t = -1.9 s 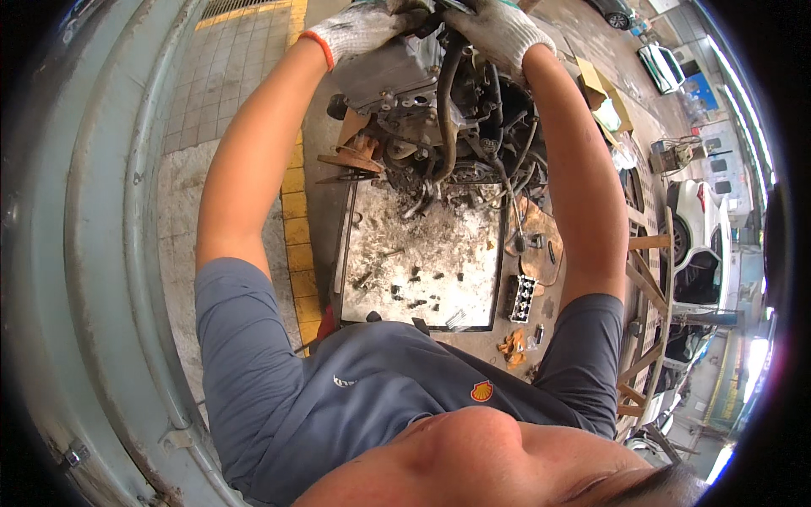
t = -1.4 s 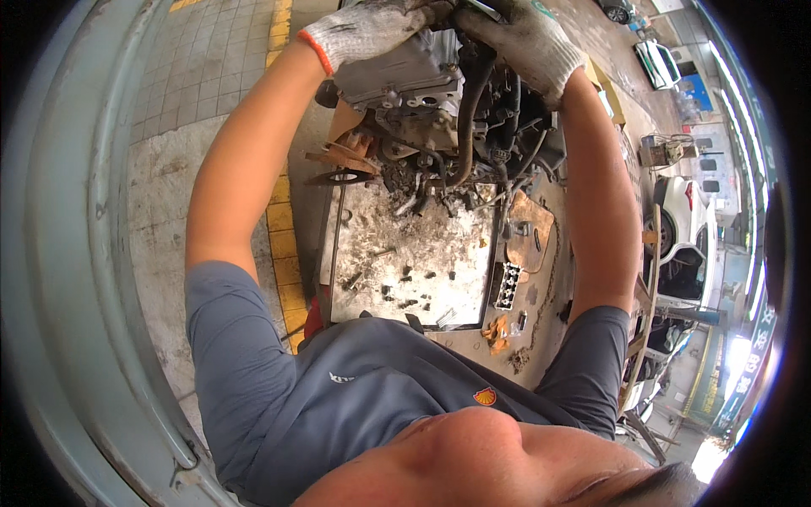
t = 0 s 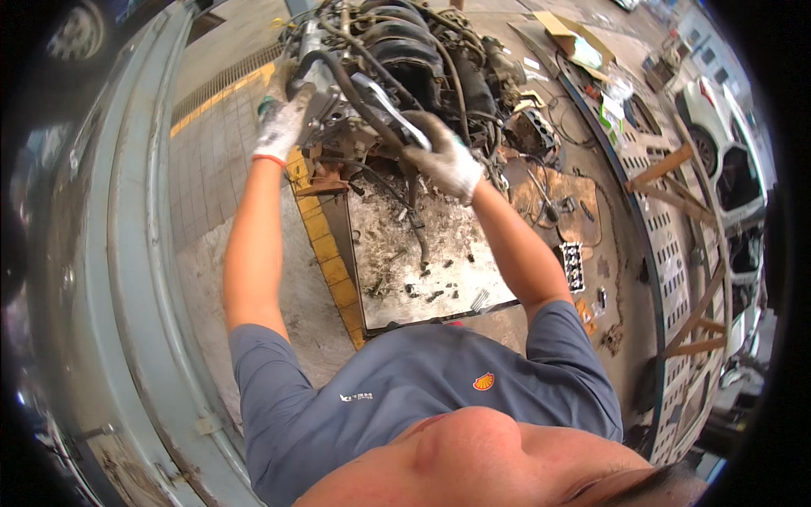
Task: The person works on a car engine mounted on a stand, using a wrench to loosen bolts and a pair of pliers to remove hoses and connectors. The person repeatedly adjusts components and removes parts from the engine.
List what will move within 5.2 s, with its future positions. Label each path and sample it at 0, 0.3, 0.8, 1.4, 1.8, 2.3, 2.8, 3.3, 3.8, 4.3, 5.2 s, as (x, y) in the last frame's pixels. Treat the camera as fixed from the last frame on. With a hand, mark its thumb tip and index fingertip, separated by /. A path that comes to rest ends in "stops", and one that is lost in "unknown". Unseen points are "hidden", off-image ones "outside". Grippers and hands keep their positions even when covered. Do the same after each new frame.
metal slip-joint pliers: (388, 109) (411, 91) (346, 23) (348, 26) (341, 33) (344, 34) (347, 9) (381, 151) (474, 64) (508, 49) (450, 287)
long curved rubber hose: (356, 101) (353, 105) (399, 89) (390, 87) (392, 91) (393, 94) (398, 105) (369, 102) (405, 46) (387, 37) hidden
left hand: (310, 85)/(282, 73) (345, 99)/(341, 88) (372, 54)/(364, 57) (360, 56)/(363, 57) (362, 59)/(364, 57) (359, 59)/(361, 60) (368, 65)/(356, 67) (333, 61)/(339, 60) (335, 142)/(338, 131) (361, 283)/(362, 278) (458, 299)/(458, 300)
right hand: (404, 152)/(403, 118) (450, 146)/(436, 130) outside/(382, 4) outside/(376, 9) (384, 10)/(375, 16) (371, 9)/(371, 11) (377, 24)/(373, 15) (403, 179)/(391, 176) (508, 71)/(499, 61) (523, 52)/(510, 42) (443, 315)/(450, 296)

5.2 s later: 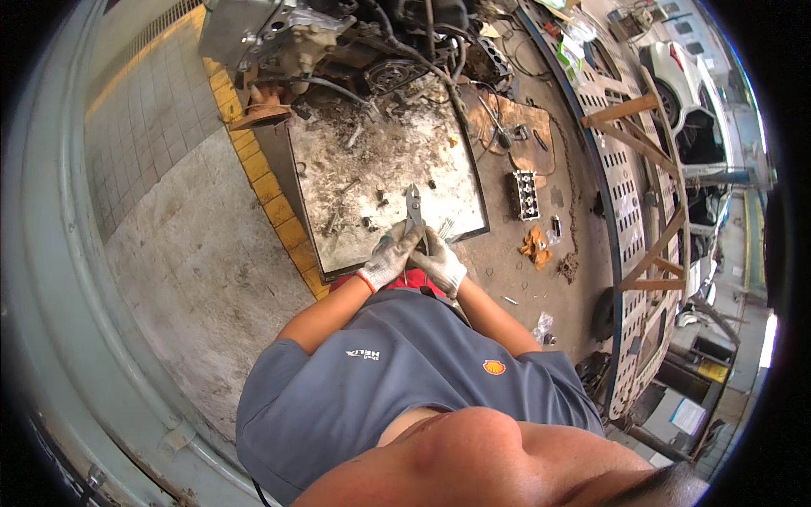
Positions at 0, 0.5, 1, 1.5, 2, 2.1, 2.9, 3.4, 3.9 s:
metal slip-joint pliers: (414, 218) (470, 247) (449, 178) (448, 154) (464, 150) (464, 150) hidden hidden hidden
engine wiring harness with connectors: (424, 61) (424, 61) (424, 61) (424, 61) (424, 61) (424, 61) (471, 82) (518, 7) outside
left hand: (420, 231)/(418, 231) (452, 239)/(452, 233) (443, 188)/(421, 176) (450, 181)/(444, 160) (466, 180)/(454, 163) (467, 155)/(442, 144) (469, 72)/(452, 67) outside outside
right hand: (404, 250)/(409, 227) (443, 261)/(435, 246) (506, 262)/(497, 256) (518, 322)/(516, 324) (535, 259)/(531, 259) (539, 257)/(537, 258) (542, 148)/(538, 150) (531, 90)/(506, 66) (504, 55)/(486, 48)

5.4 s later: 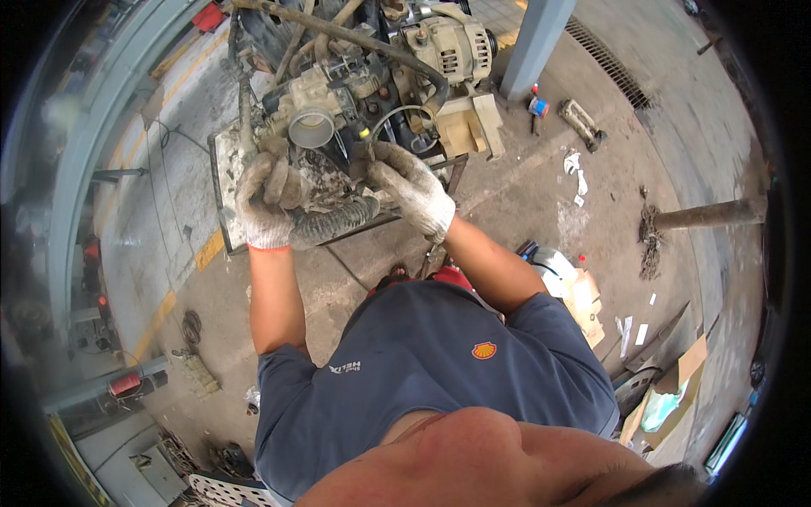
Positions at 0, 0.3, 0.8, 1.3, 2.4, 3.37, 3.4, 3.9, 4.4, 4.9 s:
engine wiring harness with connectors: (310, 218) (308, 194) (302, 201) (265, 189) (259, 107) (226, 139) (225, 138) (227, 174) (240, 166) (229, 181)
left hand: (259, 162)/(278, 142) (251, 150)/(269, 130) (249, 149)/(266, 129) (207, 150)/(223, 122) (214, 151)/(231, 120) (181, 151)/(194, 130) (184, 152)/(197, 130) (246, 185)/(258, 152) (242, 182)/(243, 148) (179, 180)/(182, 147)
right hand: (374, 162)/(359, 149) (359, 140)/(349, 126) (356, 151)/(349, 130) (370, 245)/(355, 198) (436, 152)/(432, 145) (375, 224)/(358, 219) (379, 221)/(362, 220) (221, 14)/outside (229, 9)/outside (360, 221)/(362, 202)

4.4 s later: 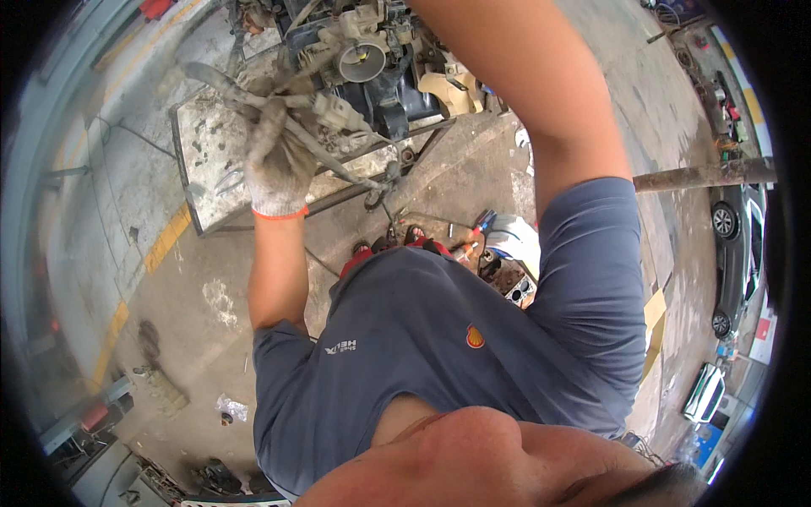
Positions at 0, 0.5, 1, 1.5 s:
engine wiring harness with connectors: (260, 101) (253, 113) (231, 98) (226, 100)
left hand: (270, 115)/(270, 79) (191, 103)/(207, 58) (169, 93)/(180, 53) (168, 102)/(181, 56)
right hand: outside (389, 168)/(383, 152) (294, 145)/(288, 147) (330, 140)/(320, 114)

